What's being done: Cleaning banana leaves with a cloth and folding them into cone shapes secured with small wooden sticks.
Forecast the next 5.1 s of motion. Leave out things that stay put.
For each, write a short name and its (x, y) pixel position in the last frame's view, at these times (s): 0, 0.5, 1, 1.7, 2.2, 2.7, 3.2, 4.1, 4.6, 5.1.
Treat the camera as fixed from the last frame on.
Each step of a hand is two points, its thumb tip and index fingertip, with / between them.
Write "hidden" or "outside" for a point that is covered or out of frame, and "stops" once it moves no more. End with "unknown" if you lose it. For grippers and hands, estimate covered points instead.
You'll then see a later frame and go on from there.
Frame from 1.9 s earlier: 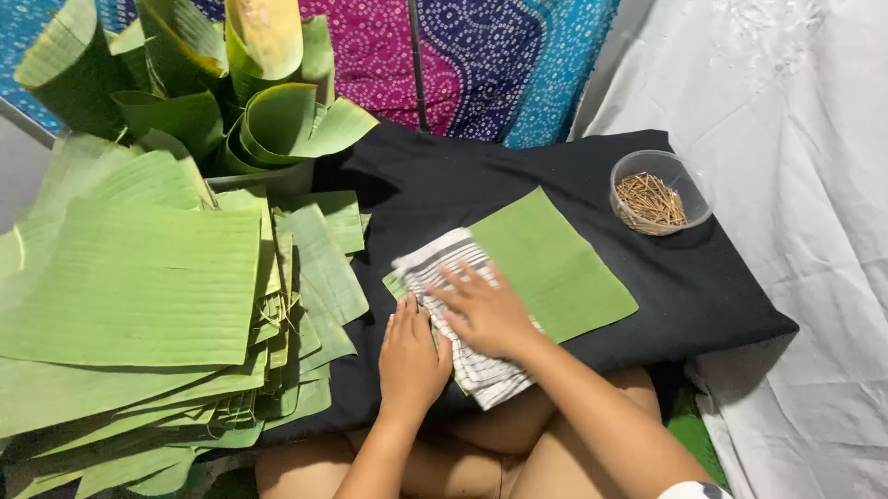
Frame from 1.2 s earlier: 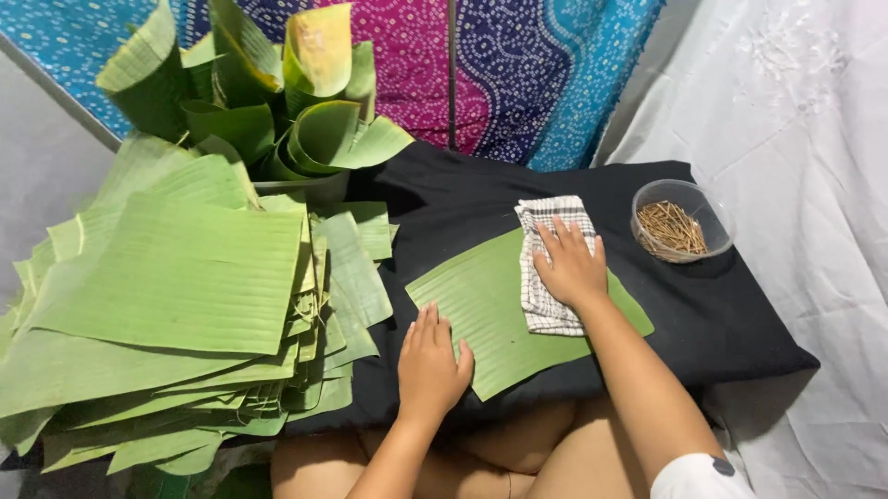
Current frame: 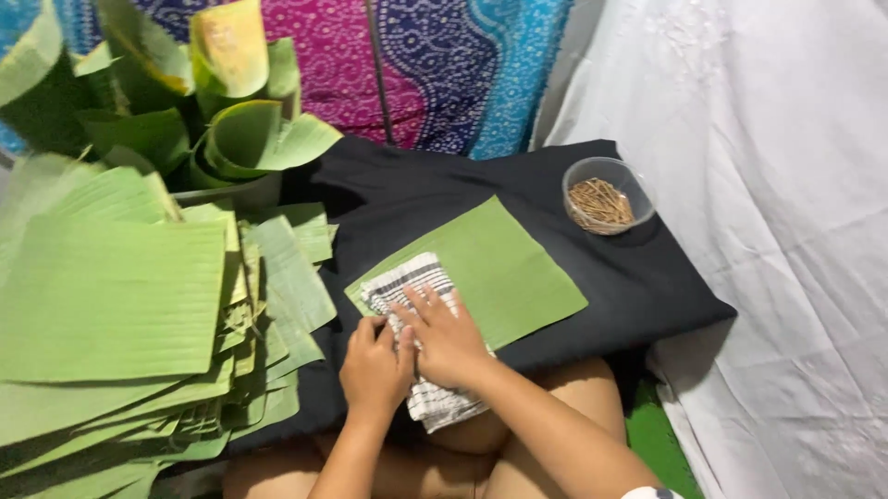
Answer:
checkered white cloth: (427, 340) (554, 289) (641, 290) (651, 299) stops
green banana leaf piece: (472, 284) (449, 293) (459, 287) (495, 278) (459, 321) (483, 289) (463, 259) (478, 247) (491, 239) (513, 232)
left hand: (407, 333)/(393, 328) (401, 332)/(390, 323) (470, 357)/(472, 351) (438, 337)/(443, 330) (450, 320)/(457, 323) (413, 318)/(417, 321) (396, 295)/(397, 297) (367, 295)/(372, 301) (328, 305)/(343, 305) (407, 300)/(397, 284)
right hand: (405, 338)/(395, 304) (546, 277)/(537, 253) (649, 263)/(636, 252) (537, 333)/(594, 280) (531, 339)/(472, 318) (534, 332)/(528, 315) (520, 283)/(528, 270) (535, 271)/(545, 254) (550, 260)/(557, 248) (548, 262)/(552, 250)

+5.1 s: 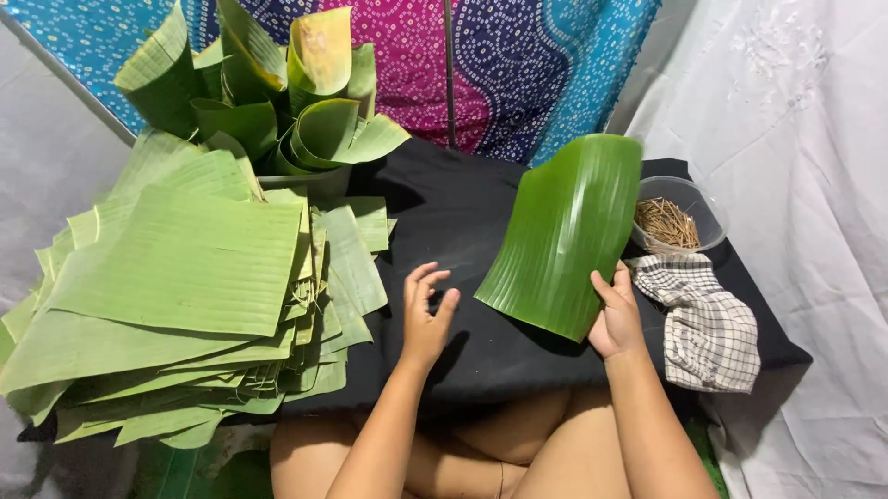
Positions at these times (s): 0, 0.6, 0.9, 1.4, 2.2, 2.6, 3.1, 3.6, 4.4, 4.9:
green banana leaf piece: (566, 238) (565, 240) (537, 229) (499, 256) (493, 255) (517, 332) (484, 331) (490, 351) (506, 365) (550, 389)
left hand: (457, 290)/(449, 274) (506, 335)/(489, 284) (488, 320)/(486, 277) (473, 302)/(476, 305) (432, 311)/(419, 285) (415, 384)/(416, 361) (389, 360)/(397, 350) (418, 369)/(427, 356) (460, 352)/(498, 352) (468, 452)/(483, 375)
right hand: (599, 272)/(604, 260) (593, 272)/(601, 259) (540, 270)/(553, 240) (505, 303)/(501, 283) (623, 288)/(614, 283) (683, 256)/(654, 301) (616, 291)/(623, 297) (521, 382)/(521, 361) (533, 416)/(528, 381) (705, 422)/(688, 397)

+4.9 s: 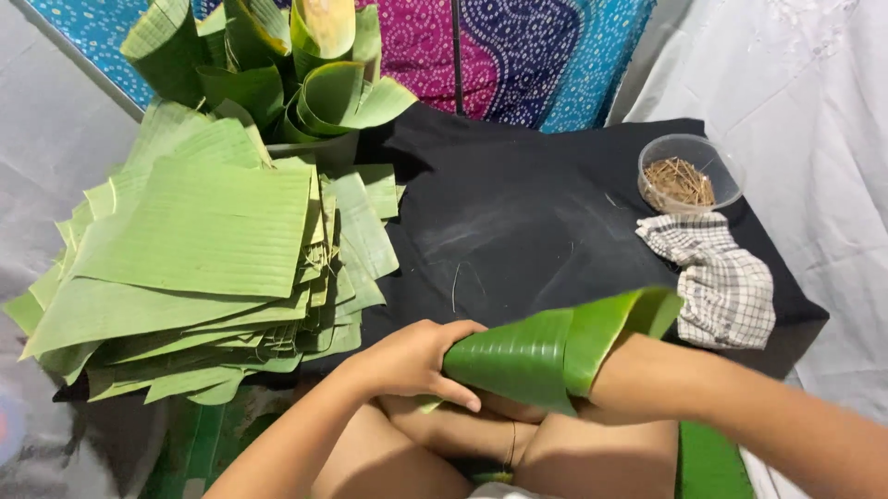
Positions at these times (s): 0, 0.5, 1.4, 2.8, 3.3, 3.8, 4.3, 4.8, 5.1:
green banana leaf piece: (555, 353) (575, 333) (551, 297) (489, 162) stops
left hand: (473, 413)/(487, 340) (456, 348)/(496, 396) (502, 388)/(514, 341) (476, 193)/(516, 205) stops
right hand: (711, 383)/(695, 359) (710, 350)/(687, 334) (574, 338)/(566, 326) (649, 203)/(648, 203) (641, 212)/(652, 205) (662, 198)/(654, 195) (663, 200)/(662, 205) (665, 185)/(657, 187) (664, 188)/(661, 176)

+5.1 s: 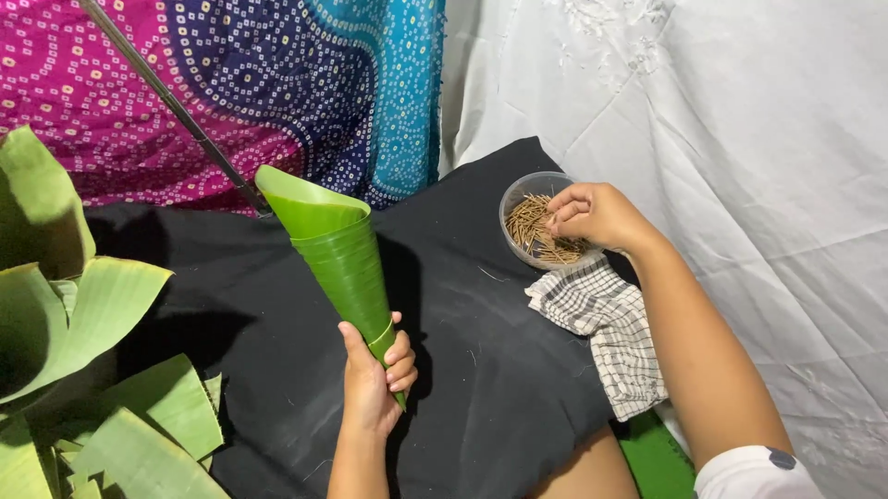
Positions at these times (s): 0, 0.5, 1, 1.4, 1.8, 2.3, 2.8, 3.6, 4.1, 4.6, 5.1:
green banana leaf piece: (341, 270) (347, 272) (352, 270) (349, 275) (344, 271) (349, 267) (360, 267) (353, 266) (367, 262) stops
small wooden stick: (551, 230) (549, 225) (454, 303) (398, 346) (396, 346) (393, 345) (408, 334) stops
left hand: (336, 322)/(395, 312) (342, 324)/(399, 315) (335, 322)/(402, 317) (330, 326)/(402, 325) (324, 324)/(396, 328) (328, 320)/(400, 328) (333, 319)/(406, 332) (339, 323)/(410, 330) (356, 317)/(410, 312) (356, 319)/(409, 314) (360, 321)/(407, 306)
right hand: (560, 229)/(552, 212) (560, 225)/(561, 223) (472, 288)/(473, 284) (412, 343)/(415, 344) (409, 338)/(414, 342) (406, 341)/(411, 345) (413, 318)/(412, 320) (412, 327)/(412, 331) stops

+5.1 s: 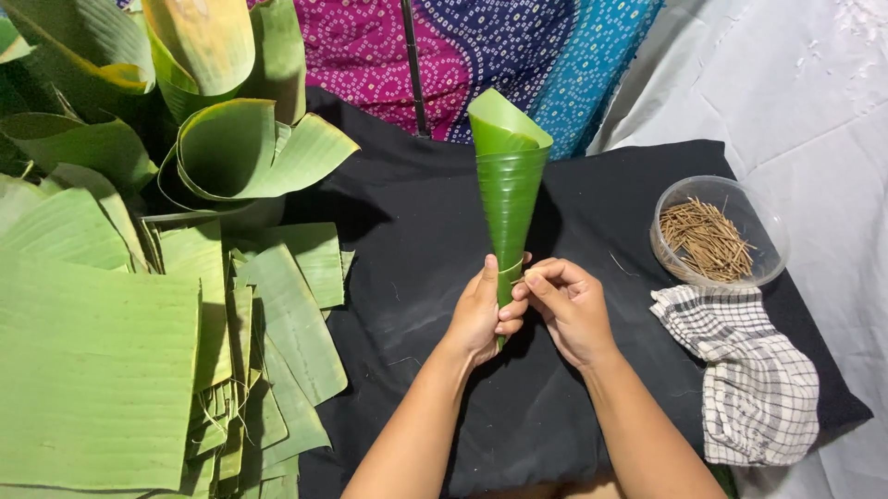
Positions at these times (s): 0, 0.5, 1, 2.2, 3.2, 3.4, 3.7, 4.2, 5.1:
green banana leaf piece: (509, 201) (511, 203) (510, 201) (591, 280) (520, 320) (538, 311) (537, 319) (408, 206) (426, 263)
left hand: (486, 249)/(527, 254) (489, 252)/(527, 257) (485, 250)/(531, 254) (526, 292)/(521, 250) (527, 284)/(509, 251) (528, 287)/(511, 249) (526, 285)/(504, 254) (479, 247)/(466, 224) (506, 276)/(481, 236)
right hand: (530, 276)/(527, 279) (525, 278)/(521, 283) (527, 277)/(524, 281) (516, 290)/(554, 242) (502, 289)/(504, 238) (502, 286)/(505, 238) (507, 286)/(511, 246) (512, 276)/(512, 249) (527, 270)/(536, 241)

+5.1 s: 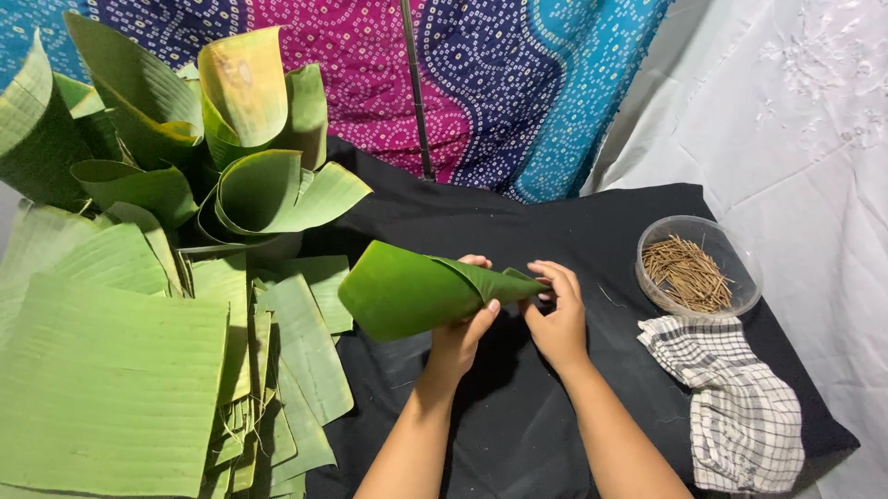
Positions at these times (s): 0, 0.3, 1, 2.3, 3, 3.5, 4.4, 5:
green banana leaf piece: (427, 288) (421, 269) (423, 248) (427, 227) (418, 256) (494, 304) (594, 292) (523, 202)
left hand: (500, 300)/(477, 264) (491, 303)/(470, 252) (491, 279)/(466, 250) (473, 272)/(462, 248) (488, 281)/(460, 268) (496, 295)/(457, 267) (534, 326)/(508, 259) (509, 290)/(491, 255)
right hand: (521, 296)/(529, 269) (518, 307)/(511, 285) (504, 311)/(512, 292) (496, 310)/(503, 279) (517, 300)/(517, 268) (514, 298)/(522, 281) (509, 308)/(528, 277) (544, 289)/(531, 252)

